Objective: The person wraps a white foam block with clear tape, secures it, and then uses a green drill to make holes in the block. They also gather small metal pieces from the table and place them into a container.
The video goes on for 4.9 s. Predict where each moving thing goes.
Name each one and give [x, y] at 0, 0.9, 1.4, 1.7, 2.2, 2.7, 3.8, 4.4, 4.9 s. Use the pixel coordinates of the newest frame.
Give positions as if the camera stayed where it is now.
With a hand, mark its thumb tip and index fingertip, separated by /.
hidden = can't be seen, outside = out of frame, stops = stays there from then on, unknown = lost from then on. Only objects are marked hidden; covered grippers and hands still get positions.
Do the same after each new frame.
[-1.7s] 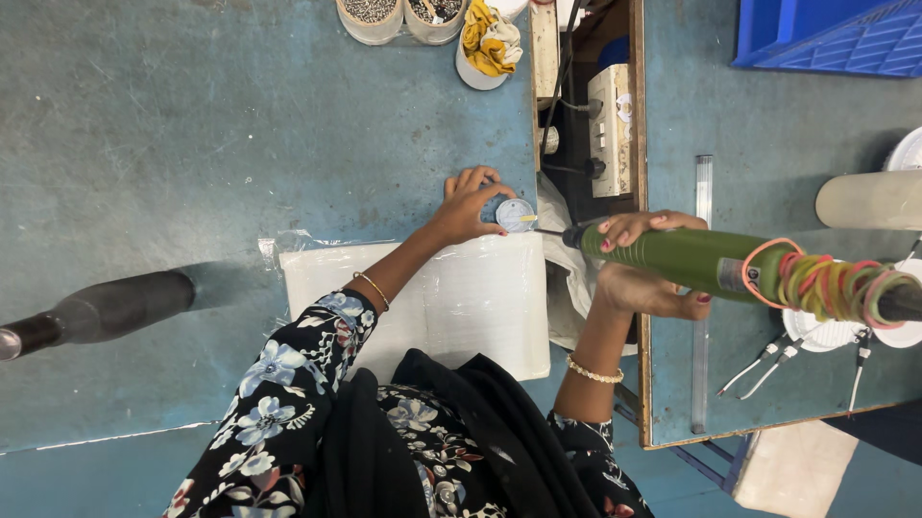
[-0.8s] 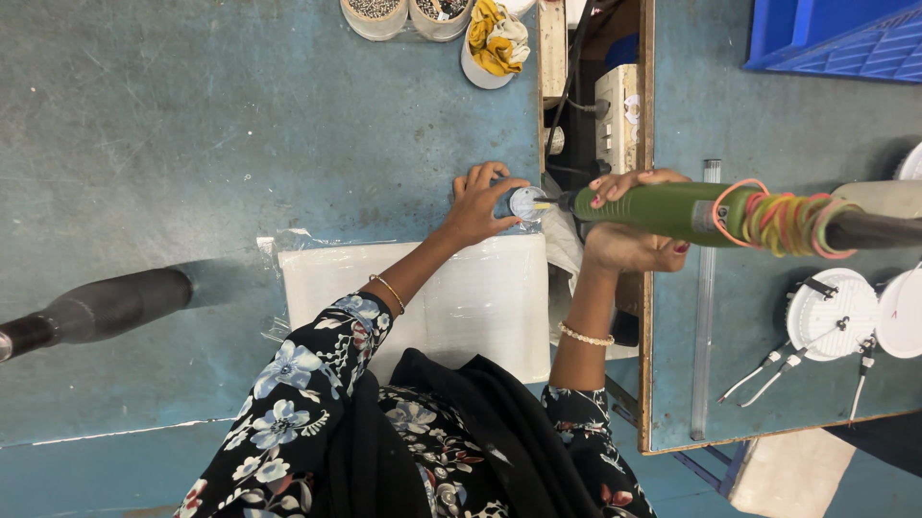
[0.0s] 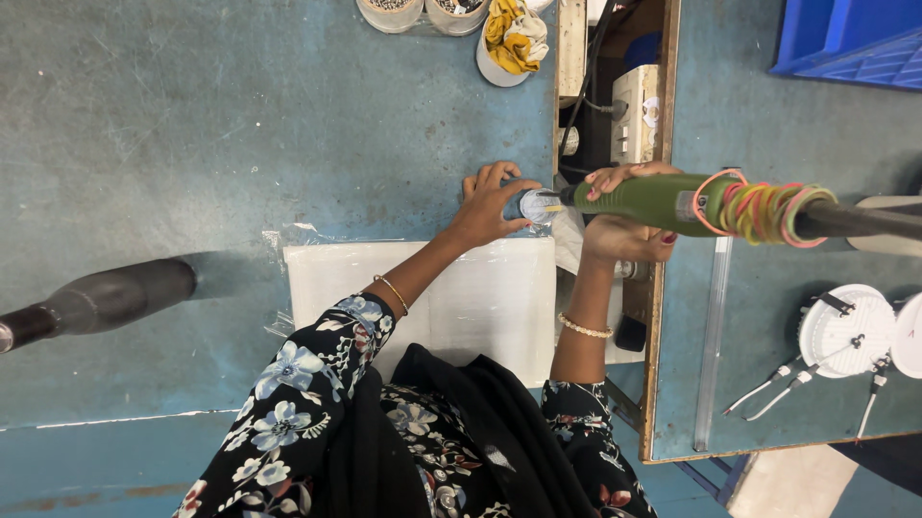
green electric screwdriver: [681, 203] [666, 207] [662, 215] [664, 225] [662, 221] [659, 222] [657, 223] [671, 232] [683, 250]
right hand: [681, 234]/[641, 174] [662, 229]/[625, 174] [658, 245]/[623, 184] [662, 256]/[627, 193] [660, 252]/[622, 192] [658, 256]/[616, 193] [655, 259]/[607, 196] [670, 265]/[620, 199] [657, 258]/[633, 198]

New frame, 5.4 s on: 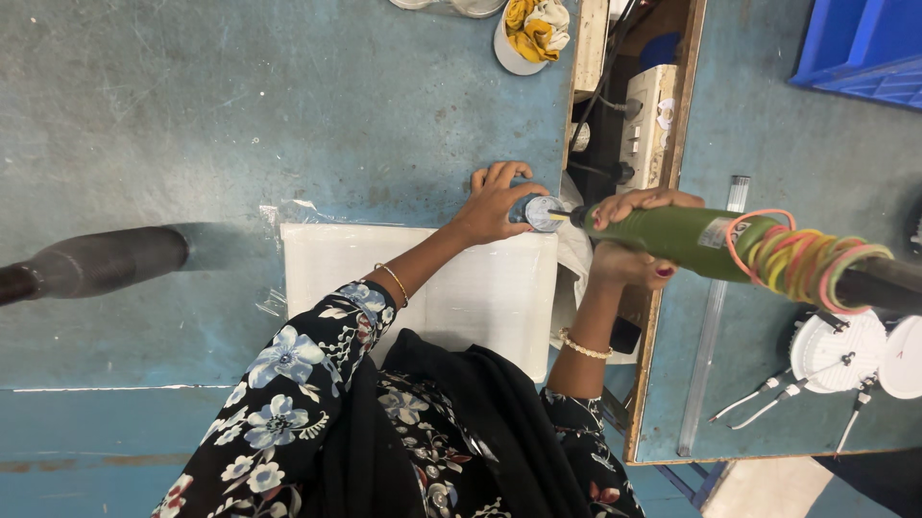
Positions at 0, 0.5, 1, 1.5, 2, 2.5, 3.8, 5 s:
green electric screwdriver: [706, 242] [687, 236] [683, 241] [680, 242] [673, 246] [666, 249] [663, 250] [671, 228]
right hand: [675, 263]/[659, 206] [655, 252]/[645, 198] [645, 268]/[646, 202] [645, 262]/[643, 201] [633, 265]/[631, 209] [634, 266]/[632, 207] [631, 252]/[635, 209] [637, 249]/[635, 192]

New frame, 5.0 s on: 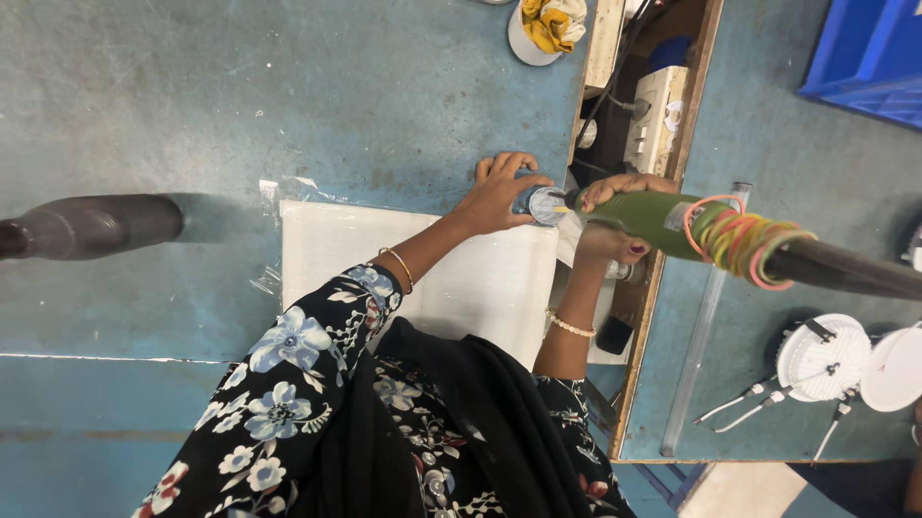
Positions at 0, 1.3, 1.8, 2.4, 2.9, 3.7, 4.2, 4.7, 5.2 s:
green electric screwdriver: [674, 226] [722, 241] [699, 232] [696, 228] [715, 243] [672, 415] [509, 510] stops
small round plastic cup: [546, 204] [542, 184] [542, 192] [544, 203] stops
left hand: [531, 227]/[549, 184] [521, 204]/[543, 168] [519, 214]/[548, 174] [518, 220]/[529, 194] [502, 209]/[517, 167] [151, 278]/[228, 262] [80, 169]/[206, 182] [138, 112]/[230, 113] [194, 144]/[266, 141]
right hand: [640, 245]/[640, 189] [690, 252]/[673, 197] [663, 251]/[659, 191] [672, 237]/[654, 188] [686, 251]/[668, 200] [655, 440]/[733, 374] [367, 246]/[391, 236] outside outside

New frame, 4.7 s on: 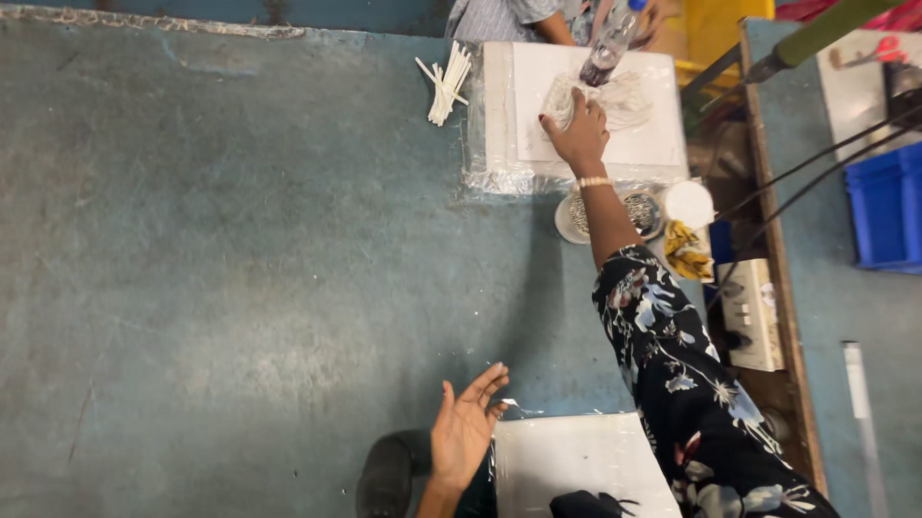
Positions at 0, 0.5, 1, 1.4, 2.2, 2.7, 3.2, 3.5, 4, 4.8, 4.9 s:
clear bottle with blue cap: [609, 46] [612, 50] [479, 130] [443, 168] stops
white striped cloth: [611, 101] [611, 101] [611, 101] [611, 101] [507, 431] [536, 466] [532, 435] [474, 419] [492, 394] [574, 260] [574, 260]
left hand: [443, 382]/[501, 368] [446, 388]/[494, 375] [457, 388]/[504, 377] [449, 397]/[497, 383] [518, 470]/[545, 445] outside outside outside outside outside outside
right hand: [545, 125]/[577, 93] [596, 48]/[662, 33] [473, 131]/[494, 99] [513, 128]/[535, 75] [542, 444]/[544, 442] [597, 516]/outside outside outside outside [419, 460]/[403, 385] [400, 456]/[385, 390]

